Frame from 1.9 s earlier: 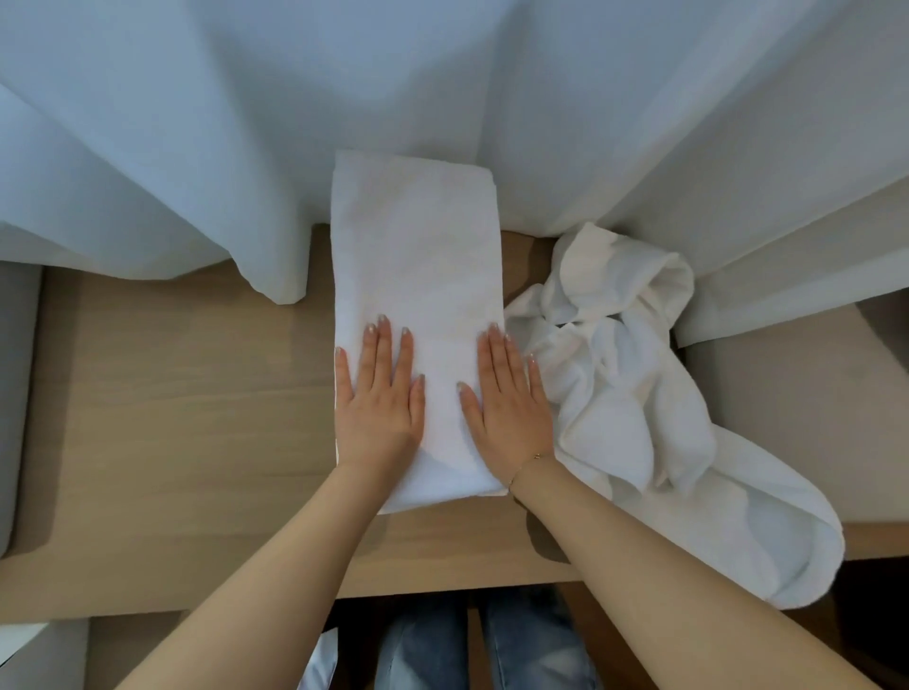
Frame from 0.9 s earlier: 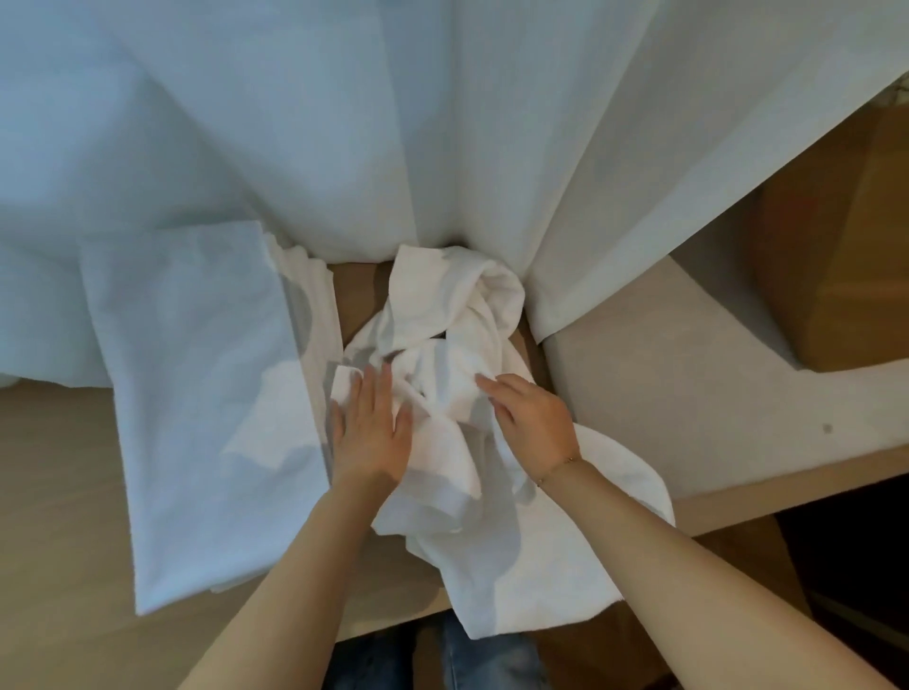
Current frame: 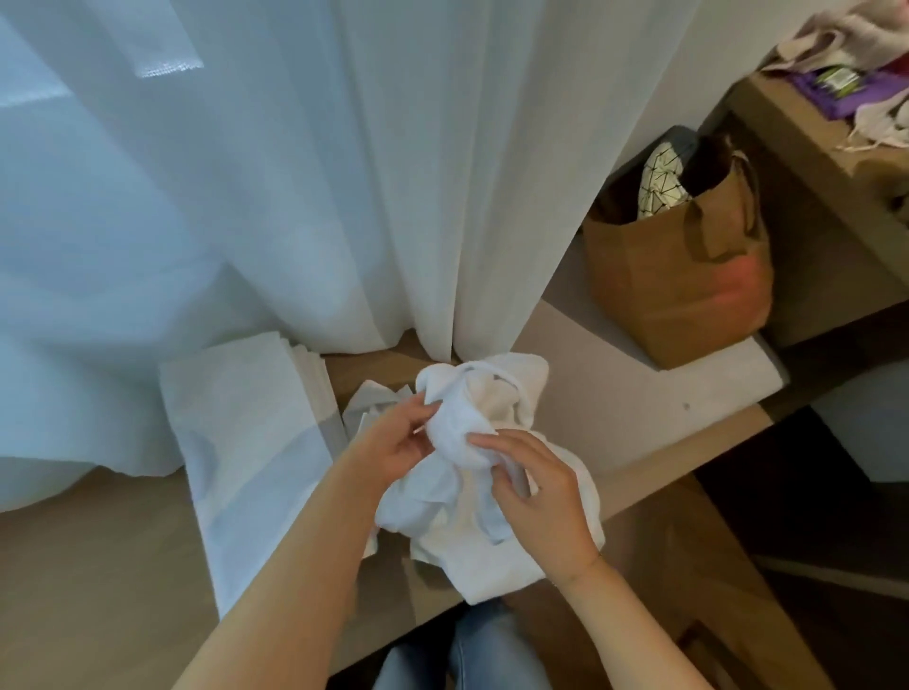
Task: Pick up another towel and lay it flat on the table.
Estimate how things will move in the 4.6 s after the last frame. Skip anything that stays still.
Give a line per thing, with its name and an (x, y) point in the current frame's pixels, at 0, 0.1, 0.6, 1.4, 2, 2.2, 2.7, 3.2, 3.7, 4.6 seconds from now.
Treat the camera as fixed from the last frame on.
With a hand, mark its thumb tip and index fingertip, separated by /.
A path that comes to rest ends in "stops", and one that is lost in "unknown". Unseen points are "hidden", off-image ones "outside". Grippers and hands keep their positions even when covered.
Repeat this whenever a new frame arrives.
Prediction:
white hand towel: (469, 420) (442, 443) (337, 471) (805, 477) outside outside outside outside outside outside
left hand: (443, 407)/(452, 395) (421, 405)/(429, 392) (298, 399)/(318, 389) (699, 412)/(675, 398) outside outside outside outside outside outside
right hand: (492, 465)/(472, 444) (489, 498)/(465, 471) (425, 418)/(436, 414) outside outside outside outside outside outside outside

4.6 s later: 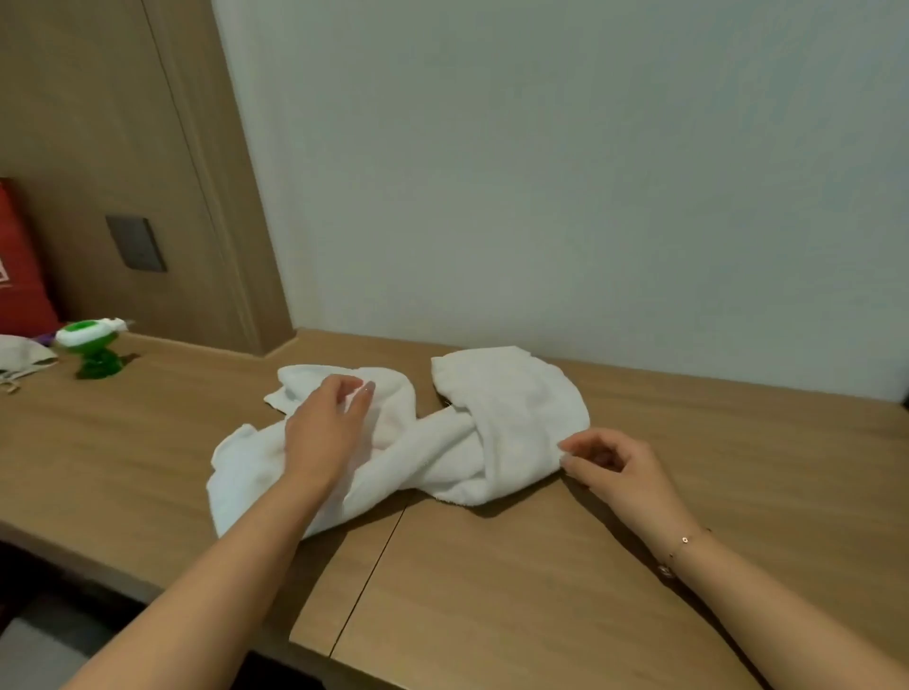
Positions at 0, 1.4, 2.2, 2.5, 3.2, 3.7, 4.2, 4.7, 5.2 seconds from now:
white hand towel: (419, 438) (427, 448) (454, 413) (445, 416) (477, 440) (538, 481) (506, 479) (493, 486) (490, 494)
left hand: (371, 383)/(365, 382) (564, 434)/(530, 391) (530, 360)/(530, 379) (545, 380)/(524, 390) (622, 455)/(612, 464) (700, 620)/(658, 616) (648, 482)/(609, 432) (640, 478)/(612, 417) (643, 502)/(613, 435)
right hand: (559, 460)/(559, 450) (707, 415)/(702, 423) (720, 411)/(724, 405) (721, 417)/(726, 410) (772, 426)/(760, 419) (784, 468)/(779, 445) (841, 499)/(828, 500) (670, 445)/(667, 429) (694, 446)/(729, 416)

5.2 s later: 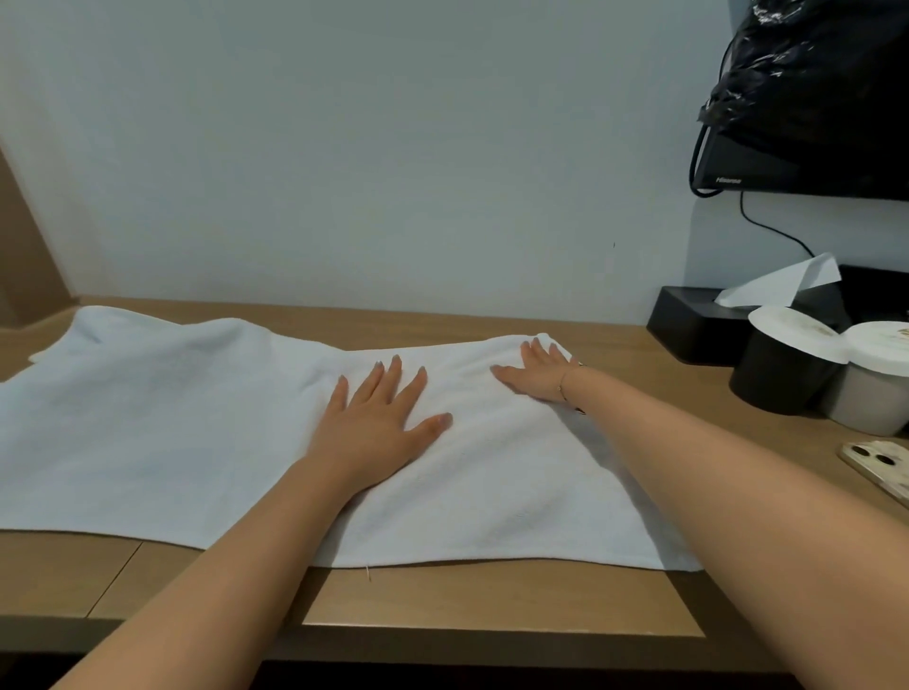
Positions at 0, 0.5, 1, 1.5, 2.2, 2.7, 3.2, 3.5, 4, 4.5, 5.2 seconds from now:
white hand towel: (313, 438) (303, 461) (304, 451) (306, 434) (359, 426) (367, 423) (379, 416) (375, 420) (377, 429) (364, 427) (367, 416)
left hand: (444, 414)/(425, 365) (443, 433)/(418, 384) (436, 427)/(418, 381) (439, 407)/(408, 369) (529, 381)/(511, 354) (532, 391)/(516, 358) (520, 379)/(513, 353) (521, 379)/(513, 354) (520, 378)/(509, 352) (521, 382)/(517, 354) (493, 345)/(489, 334)
right hand: (496, 369)/(526, 344) (523, 371)/(572, 357) (476, 369)/(491, 345) (508, 388)/(517, 366) (565, 346)/(556, 330) (558, 346)/(574, 327) (598, 409)/(608, 377) (578, 451)/(582, 403) (629, 458)/(629, 431) (545, 357)/(558, 336) (541, 347)/(539, 332)

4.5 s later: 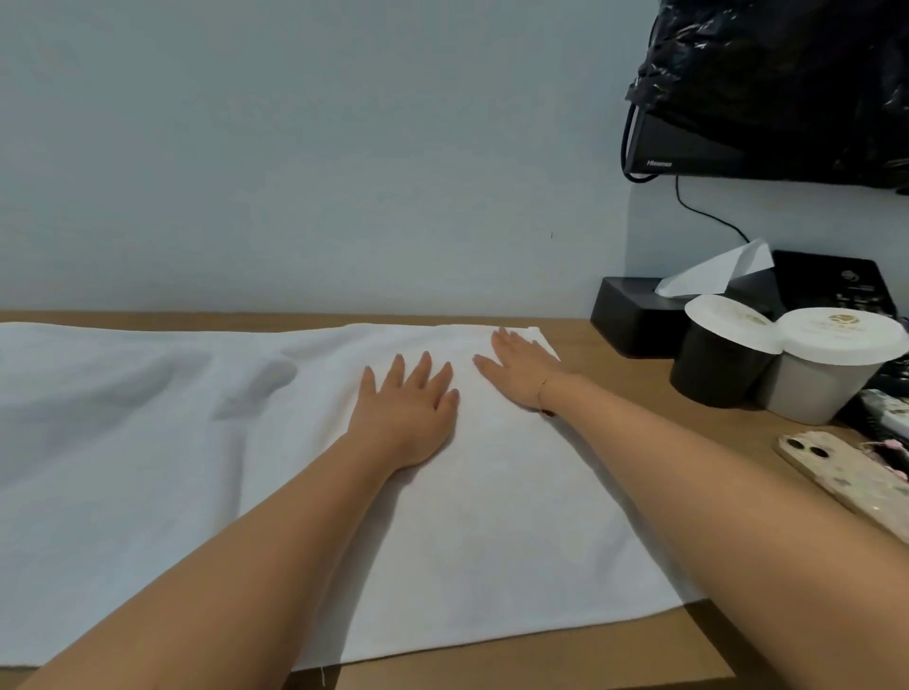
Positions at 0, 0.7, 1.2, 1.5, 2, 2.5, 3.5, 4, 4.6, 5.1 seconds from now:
white hand towel: (256, 455) (254, 444) (254, 444) (229, 470) (181, 469) (110, 501) (38, 456) (29, 467) (115, 478) (176, 473)
left hand: (450, 388)/(448, 357) (418, 349)/(417, 337) (126, 367)/(144, 332) outside outside outside outside outside outside outside
right hand: (480, 358)/(496, 334) (470, 349)/(471, 332) (218, 371)/(228, 336) (32, 422)/(54, 378) (43, 434)/(100, 361) outside outside outside outside outside/(35, 422)

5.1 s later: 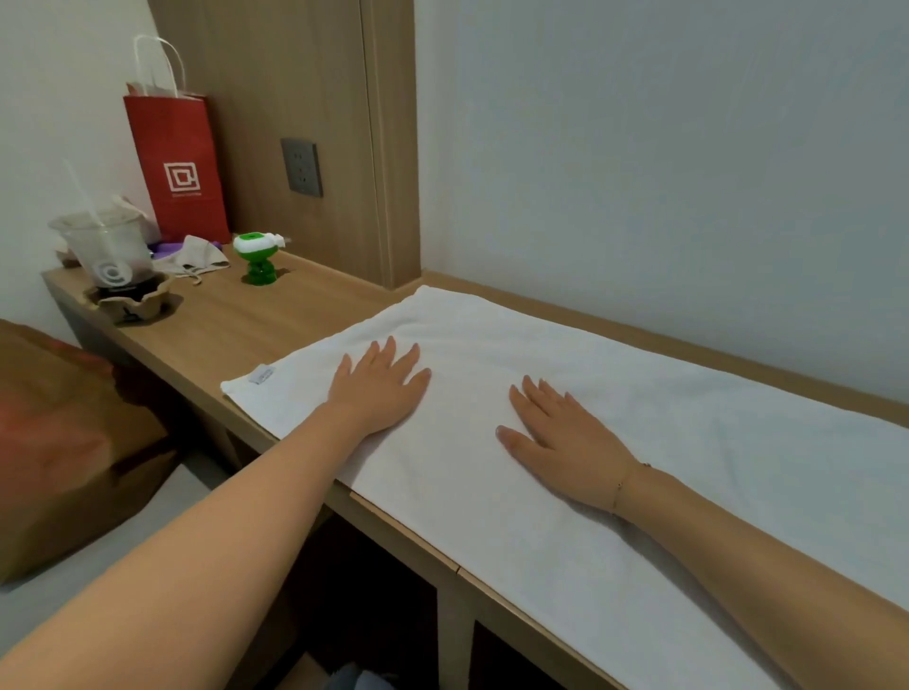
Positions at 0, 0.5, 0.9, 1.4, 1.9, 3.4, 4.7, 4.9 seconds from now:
white hand towel: (625, 477) (590, 460) (582, 433) (577, 430) (575, 426) (586, 471) stops
left hand: (423, 370)/(416, 342) (464, 331)/(450, 310) (454, 305)/(433, 287) (463, 303)/(429, 300) (439, 304)/(433, 284) (612, 401)/(603, 369) (618, 414)/(601, 378) (619, 415)/(602, 381)
right hand: (503, 429)/(514, 384) (501, 368)/(512, 336) (496, 365)/(504, 334) (499, 364)/(517, 331) (499, 364)/(514, 332) (685, 428)/(681, 393) (905, 463)/outside outside

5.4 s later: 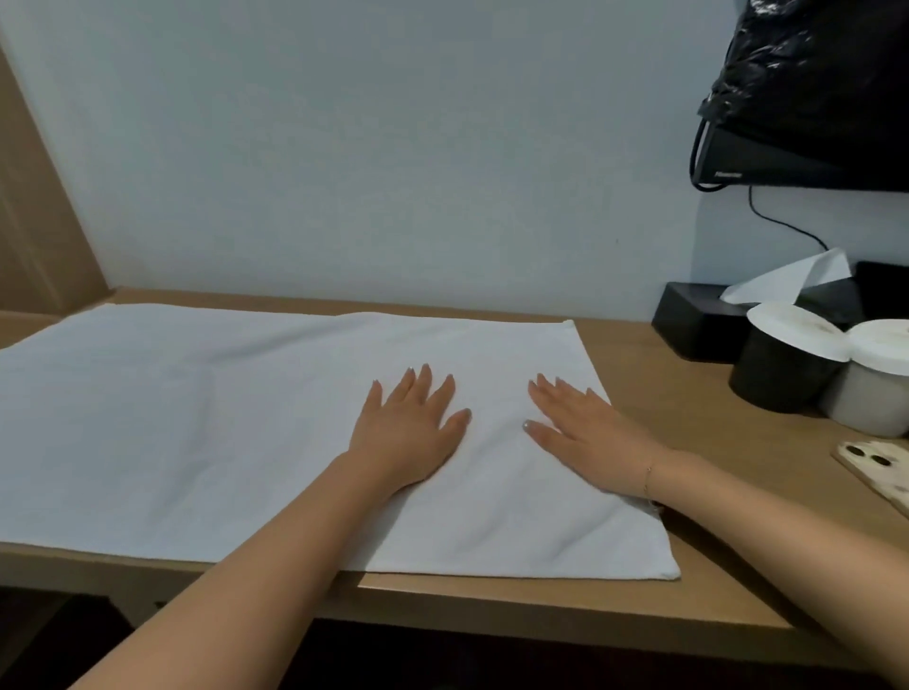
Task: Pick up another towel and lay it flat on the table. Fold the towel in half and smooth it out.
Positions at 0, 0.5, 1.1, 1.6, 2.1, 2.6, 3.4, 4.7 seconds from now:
white hand towel: (291, 420) (275, 430) (262, 451) (251, 443) (351, 348) (383, 369) (397, 366) (359, 378)
left hand: (461, 409)/(450, 372) (489, 499)/(492, 461) (455, 610)/(485, 532) (397, 510)/(392, 505) (435, 265)/(439, 279) (456, 324)/(443, 336) (468, 323)/(450, 331) (438, 327)/(427, 317)
right hand: (533, 425)/(533, 381) (568, 518)/(533, 438) (580, 644)/(548, 501) (631, 504)/(611, 513) (595, 302)/(585, 320) (573, 345)/(597, 374) (586, 343)/(602, 368) (592, 354)/(610, 346)

